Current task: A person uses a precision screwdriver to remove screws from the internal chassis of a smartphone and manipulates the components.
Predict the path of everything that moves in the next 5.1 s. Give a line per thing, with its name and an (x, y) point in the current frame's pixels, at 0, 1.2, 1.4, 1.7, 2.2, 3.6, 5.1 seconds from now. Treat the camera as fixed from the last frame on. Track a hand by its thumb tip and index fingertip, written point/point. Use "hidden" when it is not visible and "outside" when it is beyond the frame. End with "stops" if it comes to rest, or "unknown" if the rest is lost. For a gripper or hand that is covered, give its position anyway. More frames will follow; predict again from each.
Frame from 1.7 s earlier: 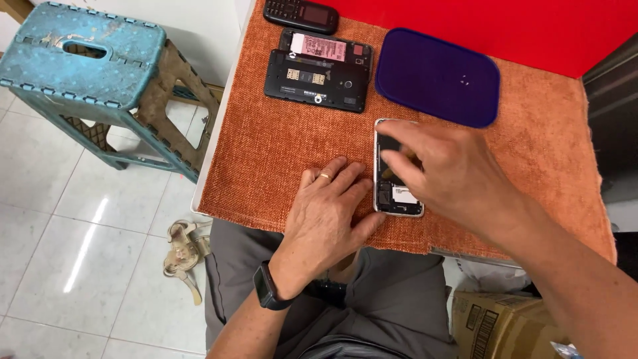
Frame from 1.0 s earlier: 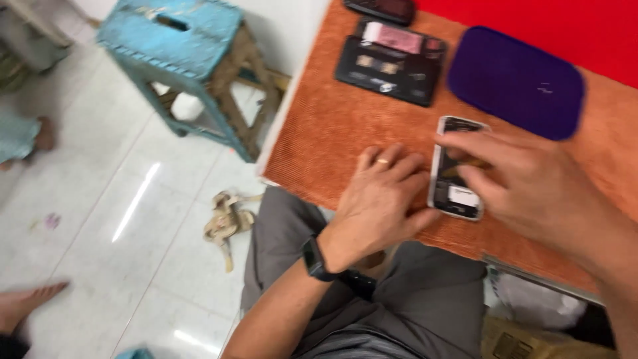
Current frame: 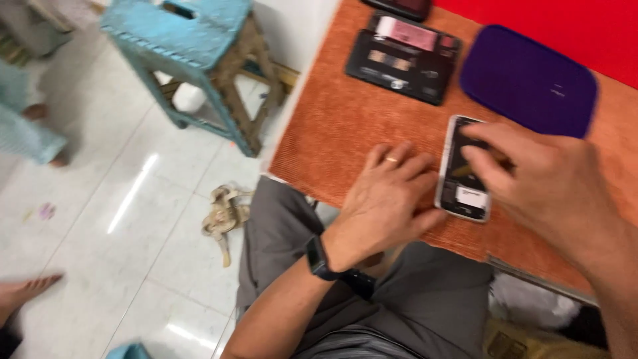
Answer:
gold precision screwdriver: (482, 165) (481, 171) (469, 168) (482, 169) (483, 167) (495, 171) (465, 174)
right hand: (481, 148)/(471, 131) (472, 162)/(460, 143) (472, 176)/(441, 146) (479, 172)/(446, 128) (480, 156)/(460, 128) (467, 179)/(468, 145) (468, 165)/(493, 191)

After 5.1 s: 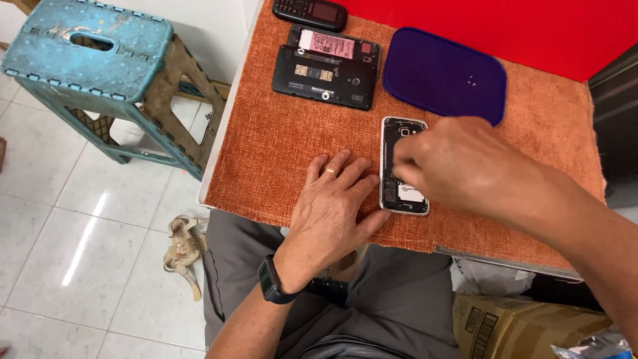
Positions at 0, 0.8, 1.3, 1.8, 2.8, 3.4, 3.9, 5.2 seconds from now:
gold precision screwdriver: (399, 172) (407, 163) (403, 167) (407, 166) (416, 163) (411, 158) (412, 162) (402, 162)
right hand: (400, 163)/(426, 184) (401, 171)/(378, 165) (393, 168)/(378, 165) (401, 153)/(378, 138) (387, 148)/(386, 127) (387, 166)/(380, 135) (397, 151)/(382, 147) (389, 169)/(365, 128)

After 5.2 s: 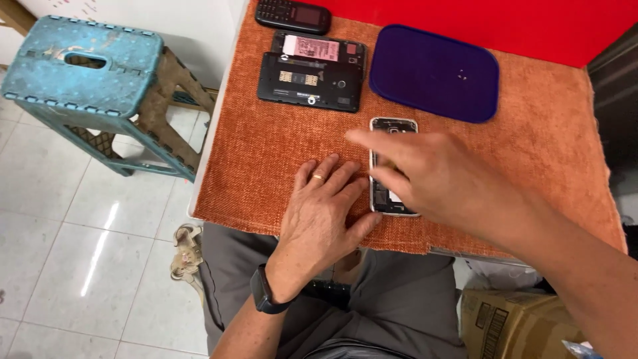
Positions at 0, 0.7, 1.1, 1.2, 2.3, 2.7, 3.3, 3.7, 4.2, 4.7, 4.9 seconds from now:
gold precision screwdriver: (389, 166) (395, 166) (397, 170) (392, 169) (386, 174) (395, 174) (403, 173) (401, 171) (399, 171) (394, 158) (395, 162)
right hand: (376, 173)/(349, 134) (381, 172)/(350, 142) (382, 174)/(357, 152) (378, 158)/(366, 134) (374, 182)/(339, 160) (386, 180)/(360, 153) (395, 172)/(368, 147) (390, 174)/(359, 143) (381, 177)/(376, 162) (376, 157)/(385, 154) (384, 164)/(371, 147)

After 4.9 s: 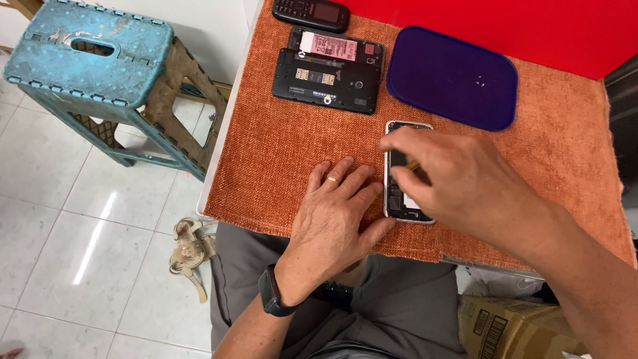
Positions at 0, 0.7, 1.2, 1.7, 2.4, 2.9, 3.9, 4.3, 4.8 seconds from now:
gold precision screwdriver: (412, 168) (420, 180) (417, 178) (419, 178) (416, 179) (417, 183) (413, 180) (427, 175) (434, 187)
left hand: (393, 222)/(380, 187) (392, 221)/(380, 186) (393, 223)/(379, 188) (392, 221)/(380, 187) (392, 221)/(379, 187) (391, 221)/(379, 186) (392, 222)/(380, 187) (384, 201)/(380, 183) (388, 209)/(379, 177)
right hand: (400, 169)/(388, 151) (397, 183)/(423, 194) (411, 186)/(382, 151) (406, 183)/(381, 146) (413, 182)/(378, 148) (402, 174)/(386, 164) (393, 179)/(385, 163) (402, 176)/(394, 158) (436, 186)/(430, 185)

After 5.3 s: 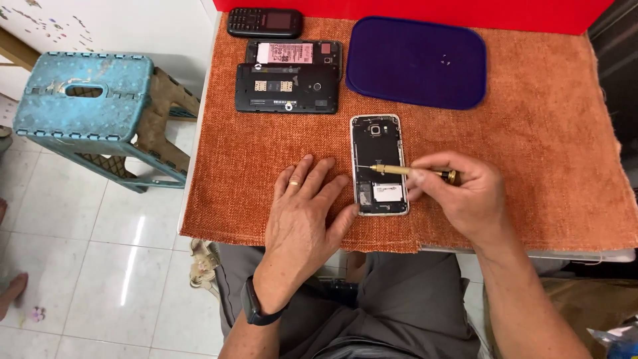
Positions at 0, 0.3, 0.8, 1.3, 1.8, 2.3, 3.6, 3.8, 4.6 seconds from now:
gold precision screwdriver: (409, 172) (415, 162) (383, 162) (384, 157) (382, 157) (383, 159) (369, 157) (368, 159) (364, 167)
right hand: (414, 176)/(411, 169) (418, 159)/(421, 163) (354, 157)/(384, 163) (357, 151)/(386, 154) (354, 149)/(382, 154) (353, 154)/(385, 155) (354, 152)/(341, 138) (346, 166)/(350, 150) (366, 166)/(339, 143)

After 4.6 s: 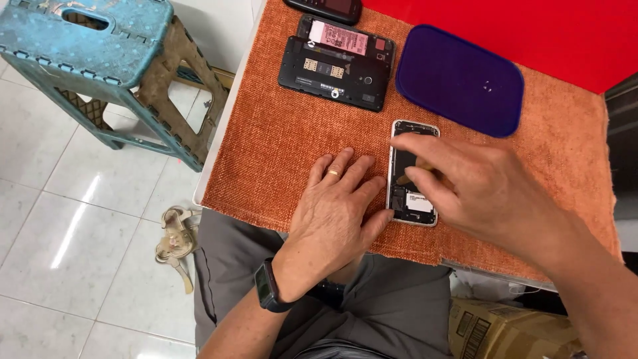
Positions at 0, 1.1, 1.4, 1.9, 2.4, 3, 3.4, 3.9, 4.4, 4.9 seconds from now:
gold precision screwdriver: (417, 173) (569, 85) (540, 87) (534, 88) (563, 103) (483, 227) (465, 223) (462, 224) stops
left hand: (390, 210)/(381, 185) (390, 215)/(379, 184) (383, 216)/(373, 186) (380, 217)/(371, 186) (395, 207)/(385, 181) (405, 224)/(387, 183) (405, 223)/(388, 183) (404, 225)/(388, 184) (404, 234)/(409, 212) (413, 245)/(417, 217)
right hand: (416, 172)/(397, 143) (576, 72)/(600, 56) (544, 74)/(564, 57) (538, 76)/(556, 59) (585, 87)/(622, 79) (481, 214)/(494, 201) (465, 211)/(479, 199) (463, 213)/(478, 198) (462, 214)/(479, 200) (458, 217)/(476, 205)

